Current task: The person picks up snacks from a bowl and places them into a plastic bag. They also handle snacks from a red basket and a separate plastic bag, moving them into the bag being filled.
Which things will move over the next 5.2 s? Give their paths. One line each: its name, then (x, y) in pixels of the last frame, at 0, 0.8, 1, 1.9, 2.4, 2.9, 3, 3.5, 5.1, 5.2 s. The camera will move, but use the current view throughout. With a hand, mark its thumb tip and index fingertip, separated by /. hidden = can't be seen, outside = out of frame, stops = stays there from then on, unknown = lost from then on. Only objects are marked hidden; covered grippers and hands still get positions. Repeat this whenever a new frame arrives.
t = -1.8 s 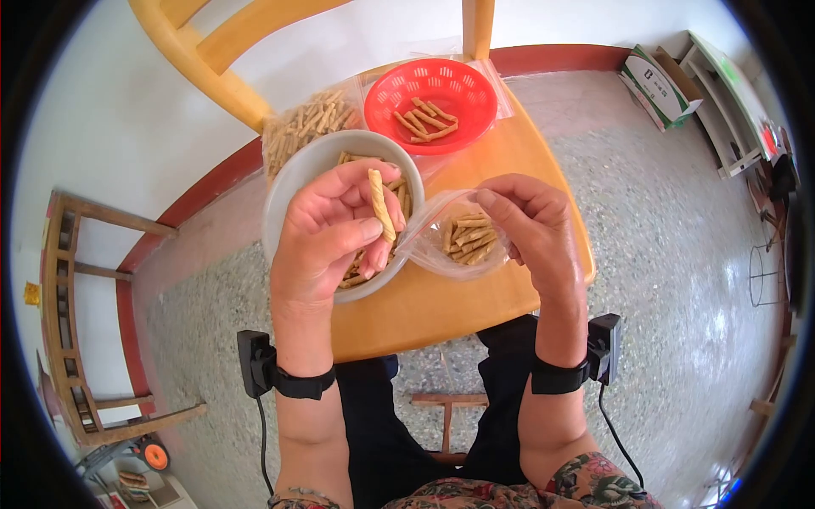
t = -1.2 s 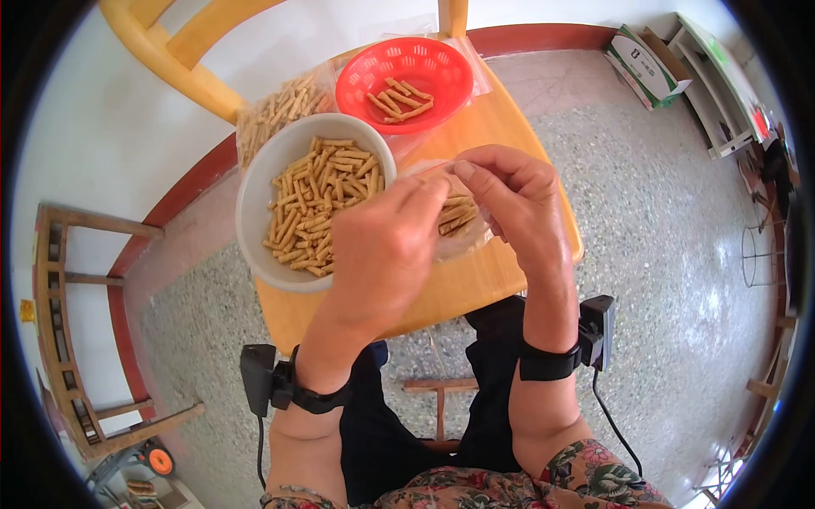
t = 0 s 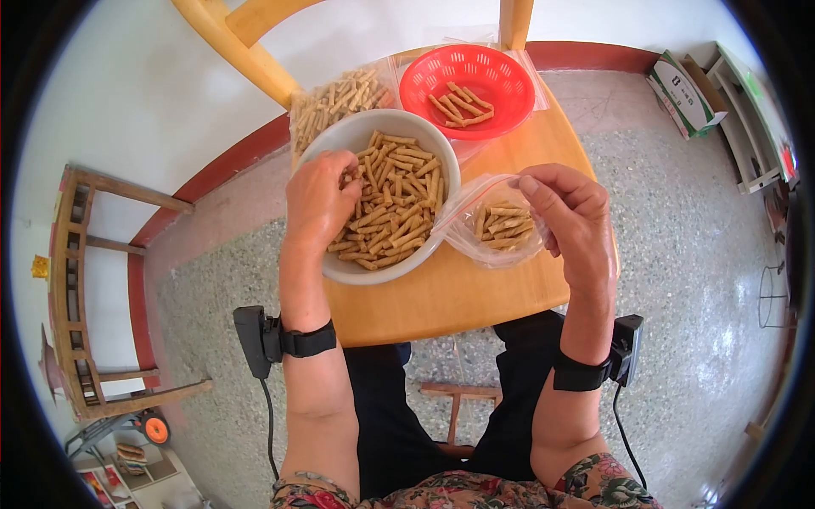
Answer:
clear zip bag partly filled with snack sticks: (497, 221) (502, 221) (513, 223) (503, 218) (502, 218) (500, 220) (497, 221) (510, 221) (498, 221) (499, 221)
tan snack stick: hidden (457, 205) (492, 213) hidden hidden hidden hidden hidden hidden hidden
tan snack stick: hidden hidden hidden hidden (366, 160) (372, 179) (396, 184) (475, 207) hidden hidden
left hand: (353, 186)/(348, 171) (454, 202)/(455, 184) (493, 218)/(493, 195) (356, 156)/(359, 149) (366, 170)/(364, 159) (372, 182)/(372, 162) (392, 188)/(393, 166) (472, 220)/(473, 199) (343, 203)/(344, 194) (344, 203)/(344, 195)

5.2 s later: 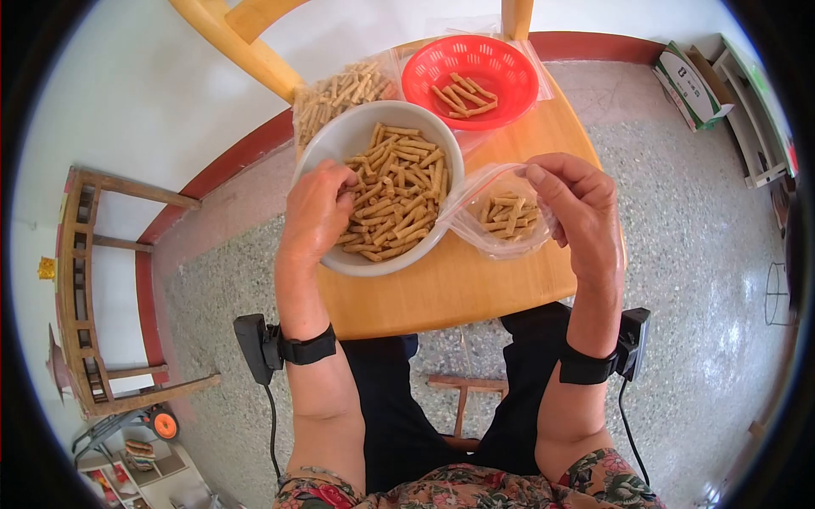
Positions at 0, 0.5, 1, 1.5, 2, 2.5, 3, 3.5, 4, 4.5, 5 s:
clear zip bag partly filled with snack sticks: (502, 211) (507, 212) (513, 209) (504, 212) (536, 220) (522, 210) (495, 209) (496, 211) (517, 214) (496, 210) (496, 211)
left hand: (348, 196)/(348, 188) (434, 193)/(440, 171) (455, 170)/(457, 156) (463, 202)/(461, 199) (509, 207)/(505, 205) (481, 188)/(480, 185) (358, 200)/(363, 194) (401, 197)/(402, 184) (497, 217)/(498, 204) (360, 178)/(363, 171) (385, 170)/(392, 158)
right hand: (532, 171)/(524, 176) (530, 171)/(522, 176) (537, 170)/(529, 174) (527, 169)/(520, 177) (546, 170)/(536, 177) (551, 167)/(539, 172) (527, 169)/(516, 175) (521, 171)/(513, 177) (527, 176)/(517, 179) (523, 171)/(514, 178) (522, 172)/(513, 179)

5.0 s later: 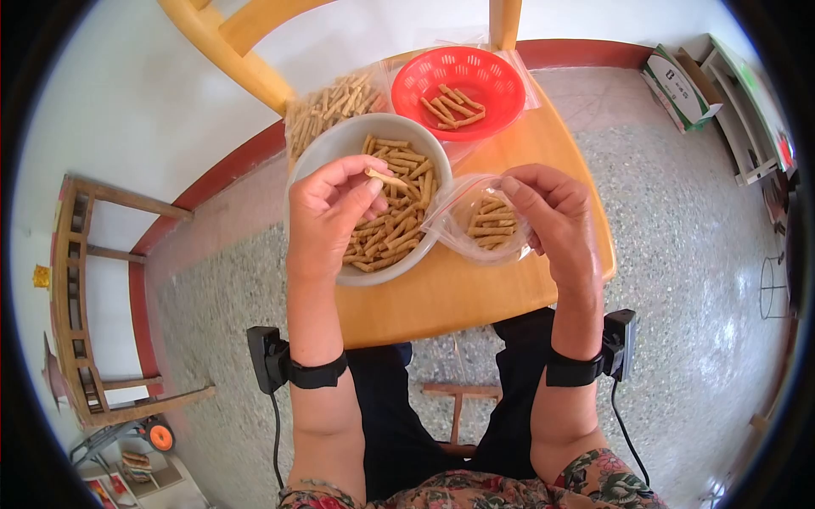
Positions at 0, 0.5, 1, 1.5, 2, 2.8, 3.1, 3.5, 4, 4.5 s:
tan snack stick: (386, 178) (441, 200) hidden hidden hidden hidden hidden hidden hidden hidden
tan snack stick: hidden hidden hidden hidden hidden (411, 213) (482, 210) hidden hidden hidden
left hand: (375, 182)/(382, 170) (428, 198)/(433, 184) (396, 180)/(398, 170) (372, 192)/(373, 181) (376, 227)/(377, 204) (400, 202)/(406, 186) (474, 222)/(476, 211) (428, 188)/(423, 172) (346, 209)/(358, 192) (356, 204)/(357, 191)

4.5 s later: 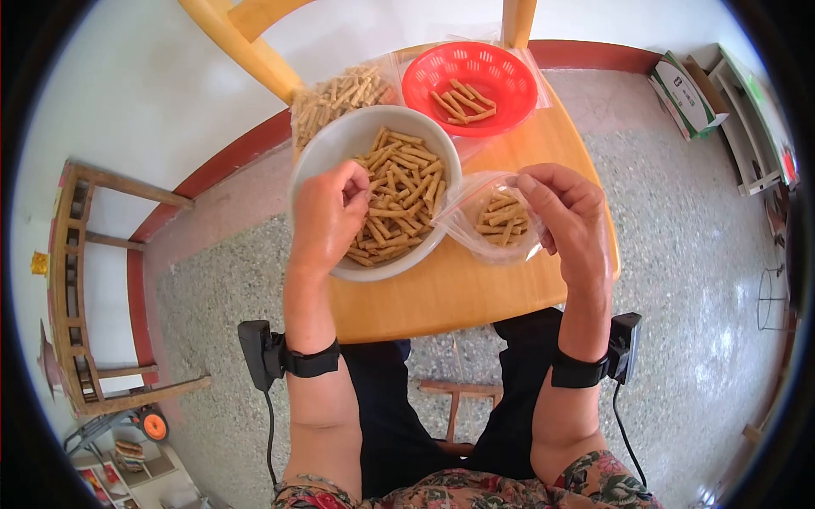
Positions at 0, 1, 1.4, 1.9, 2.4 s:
clear zip bag partly filled with snack sticks: (494, 218) (506, 216) (506, 212) (522, 213) (516, 222)
left hand: (363, 196)/(365, 183) (479, 215)/(473, 208) (388, 168)/(390, 157) (494, 241)/(525, 222) (479, 229)/(487, 217)
right hand: (524, 180)/(516, 185) (527, 183)/(519, 187) (537, 177)/(527, 183) (541, 178)/(535, 187) (525, 189)/(516, 194)

